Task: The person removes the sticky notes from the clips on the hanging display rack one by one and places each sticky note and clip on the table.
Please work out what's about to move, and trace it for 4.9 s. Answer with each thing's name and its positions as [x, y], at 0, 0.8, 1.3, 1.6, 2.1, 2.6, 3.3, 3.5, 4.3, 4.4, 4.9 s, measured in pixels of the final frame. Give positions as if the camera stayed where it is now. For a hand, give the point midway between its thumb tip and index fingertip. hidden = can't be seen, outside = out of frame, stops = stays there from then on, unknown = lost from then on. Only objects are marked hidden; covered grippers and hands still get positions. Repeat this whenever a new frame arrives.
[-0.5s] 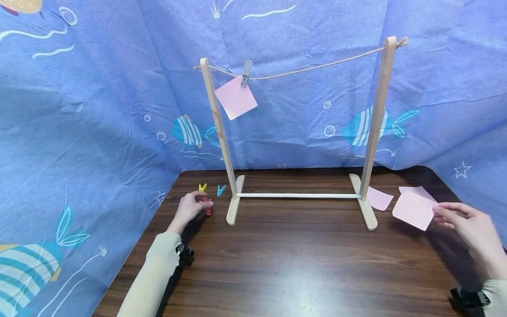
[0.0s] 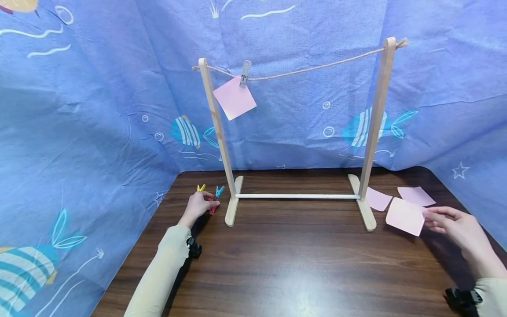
pink sticky note: [406, 217] [404, 228] [401, 234] [398, 233] [394, 234] [392, 258] stops
left hand: [215, 201] [216, 200] [216, 200] [216, 200] [216, 199] [209, 197] [194, 166] [190, 145] [212, 118] [218, 118] [233, 116]
right hand: [428, 214] [415, 226] [411, 231] [409, 230] [407, 230] [410, 226] [418, 188] [426, 157] [370, 79] [358, 69] [311, 45]

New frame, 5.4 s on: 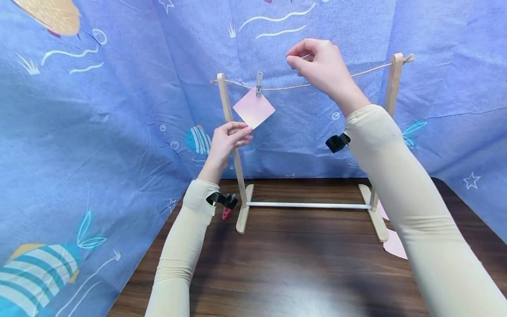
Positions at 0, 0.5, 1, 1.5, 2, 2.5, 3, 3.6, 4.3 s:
pink sticky note: [253, 108] [251, 111] [249, 113] [247, 114] [247, 114] [242, 117] [223, 124] [176, 154] [170, 174]
gray clothespin: [259, 85] [259, 85] [258, 93] [257, 94] [256, 94] [259, 77] [255, 91] [236, 157] [217, 206]
left hand: [250, 127] [248, 128] [247, 132] [243, 131] [243, 131] [239, 133] [219, 141] [172, 170] [166, 190]
right hand: [287, 56] [264, 66] [256, 74] [255, 80] [256, 79] [259, 62] [257, 77] [234, 147] [216, 205]

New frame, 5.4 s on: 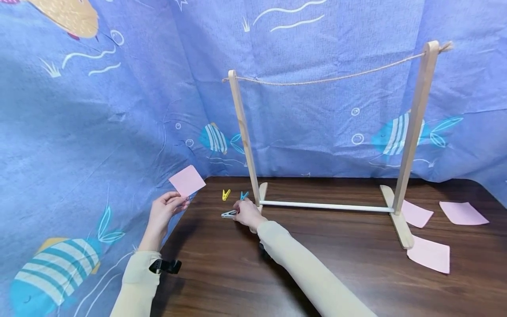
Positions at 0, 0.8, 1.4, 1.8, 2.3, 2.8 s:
pink sticky note: [187, 181] [225, 189] [267, 191] [310, 194] [376, 211] [444, 240]
left hand: [183, 197] [218, 203] [258, 204] [298, 206] [361, 218] [424, 241]
right hand: [233, 215] [275, 210] [339, 205] [384, 205] [463, 213] outside

